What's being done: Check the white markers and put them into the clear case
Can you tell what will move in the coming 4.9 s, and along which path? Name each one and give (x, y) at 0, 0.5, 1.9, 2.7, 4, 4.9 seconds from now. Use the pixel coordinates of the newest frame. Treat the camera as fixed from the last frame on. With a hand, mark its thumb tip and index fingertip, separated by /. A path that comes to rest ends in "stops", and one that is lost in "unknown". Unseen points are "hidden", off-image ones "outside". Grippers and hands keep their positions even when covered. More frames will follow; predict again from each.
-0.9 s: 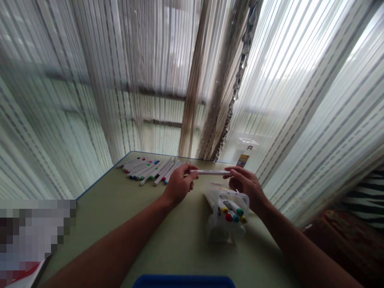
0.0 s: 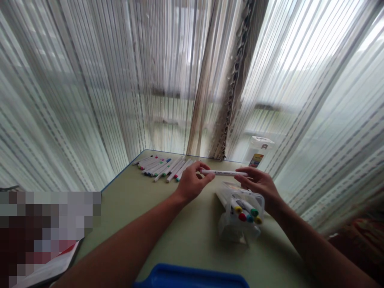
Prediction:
left hand: (216, 175)/(210, 171) (213, 171)/(211, 170) (208, 168)/(208, 169) (213, 174)/(212, 175) (210, 167)/(211, 168) (210, 166)/(210, 167)
right hand: (237, 177)/(237, 173) (239, 174)/(236, 171) (241, 170)/(235, 174) (236, 177)/(235, 175) (244, 169)/(238, 171) (241, 172)/(239, 172)

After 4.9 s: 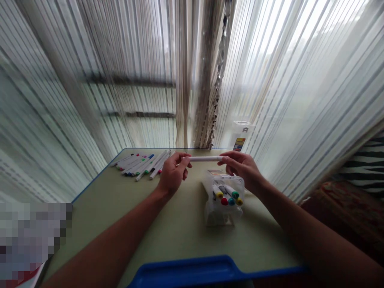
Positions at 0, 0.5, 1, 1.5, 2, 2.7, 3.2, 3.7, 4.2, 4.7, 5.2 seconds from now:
left hand: (191, 157)/(191, 158) (197, 163)/(193, 161) (196, 161)/(193, 162) (196, 162)/(195, 162) (188, 156)/(195, 156) (191, 157)/(193, 158) (200, 164)/(193, 163) (197, 161)/(194, 162) (189, 155)/(192, 156) (187, 155)/(191, 155) (189, 156)/(193, 157)
right hand: (222, 159)/(220, 159) (219, 163)/(222, 160) (221, 160)/(222, 160) (223, 157)/(222, 158) (227, 153)/(222, 154) (225, 154)/(222, 154) (219, 164)/(222, 161) (221, 160)/(221, 159) (226, 152)/(220, 154) stops

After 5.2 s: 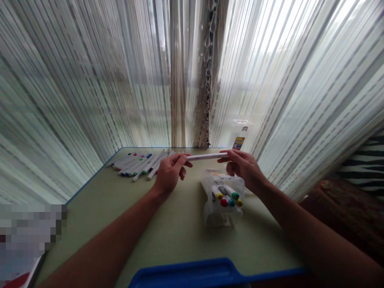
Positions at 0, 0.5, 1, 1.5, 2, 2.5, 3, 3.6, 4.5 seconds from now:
left hand: (188, 155)/(191, 155) (191, 155)/(190, 157) (193, 160)/(190, 162) (194, 161)/(195, 163) (197, 163)/(196, 164) (192, 161)/(194, 163) (198, 162)/(195, 164) (196, 164)/(194, 164) (196, 164)/(196, 161)
right hand: (227, 150)/(220, 152) (225, 151)/(220, 155) (218, 159)/(218, 158) (218, 160)/(218, 159) (219, 159)/(220, 160) (217, 159)/(219, 161) (217, 164)/(218, 159) (217, 161)/(219, 162) (220, 158)/(220, 157)

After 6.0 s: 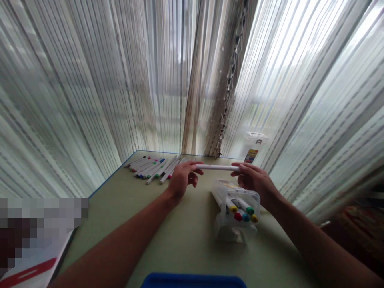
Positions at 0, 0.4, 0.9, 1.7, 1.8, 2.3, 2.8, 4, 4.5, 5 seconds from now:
white marker with pink ends: (217, 167) (217, 164) (218, 172) (219, 165) (219, 165) (219, 170) (220, 172) (220, 166) (226, 165) (223, 166)
left hand: (198, 164)/(204, 163) (201, 164)/(202, 163) (211, 173)/(203, 172) (202, 163)/(203, 164) (204, 163)/(203, 164) (209, 170)/(204, 173) (213, 174)/(204, 175) (206, 165)/(205, 164) (212, 173)/(216, 163) (210, 168)/(213, 164)
right hand: (238, 164)/(233, 165) (237, 166)/(233, 165) (231, 172)/(233, 172) (240, 162)/(233, 164) (240, 162)/(233, 165) (235, 166)/(235, 171) (231, 172)/(235, 172) (237, 165)/(236, 167) stops

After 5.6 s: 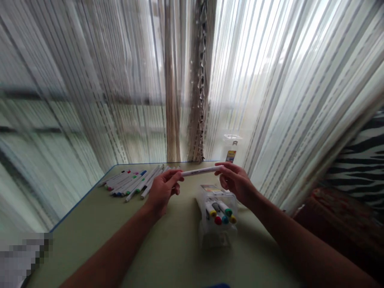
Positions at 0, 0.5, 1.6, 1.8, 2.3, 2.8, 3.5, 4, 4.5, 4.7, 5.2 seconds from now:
left hand: (184, 173)/(184, 172) (185, 175)/(182, 172) (180, 173)/(183, 171) (181, 172)/(182, 176) (182, 173)/(183, 181) (181, 172)/(183, 181) (183, 173)/(184, 181) (186, 178)/(186, 179) (185, 176)/(185, 175) (183, 175)/(183, 172) (184, 174)/(183, 169)
right hand: (221, 167)/(216, 167) (231, 165)/(220, 163) (220, 170)/(218, 169) (221, 170)/(219, 169) (221, 169)/(217, 170) (219, 172)/(215, 174) (218, 173)/(217, 175) (216, 172)/(218, 175) (216, 174)/(213, 173) stops

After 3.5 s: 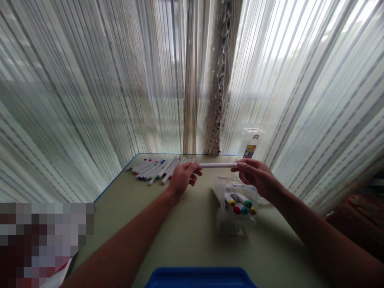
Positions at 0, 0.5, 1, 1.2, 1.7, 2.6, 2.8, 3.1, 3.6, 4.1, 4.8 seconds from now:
white marker with pink ends: (217, 165) (219, 167) (216, 166) (216, 164) (215, 163) (218, 161) (224, 156) (246, 151) (305, 215) (263, 202) (234, 195)
left hand: (200, 162)/(201, 171) (203, 168)/(203, 169) (202, 166)/(201, 165) (200, 164)/(200, 162) (201, 163)/(200, 159) (201, 165)/(201, 161) (200, 165)/(200, 162) (200, 169)/(200, 167) (205, 173)/(205, 171) (206, 175)/(206, 173) (206, 177)/(207, 175)
right hand: (236, 165)/(234, 167) (234, 163)/(235, 167) (233, 166)/(230, 165) (234, 166)/(230, 163) (234, 166)/(230, 163) (238, 160)/(235, 165) (244, 156)/(240, 157) (270, 161)/(267, 155) (347, 241)/(344, 224) (286, 219)/(284, 210) (241, 207)/(237, 197)

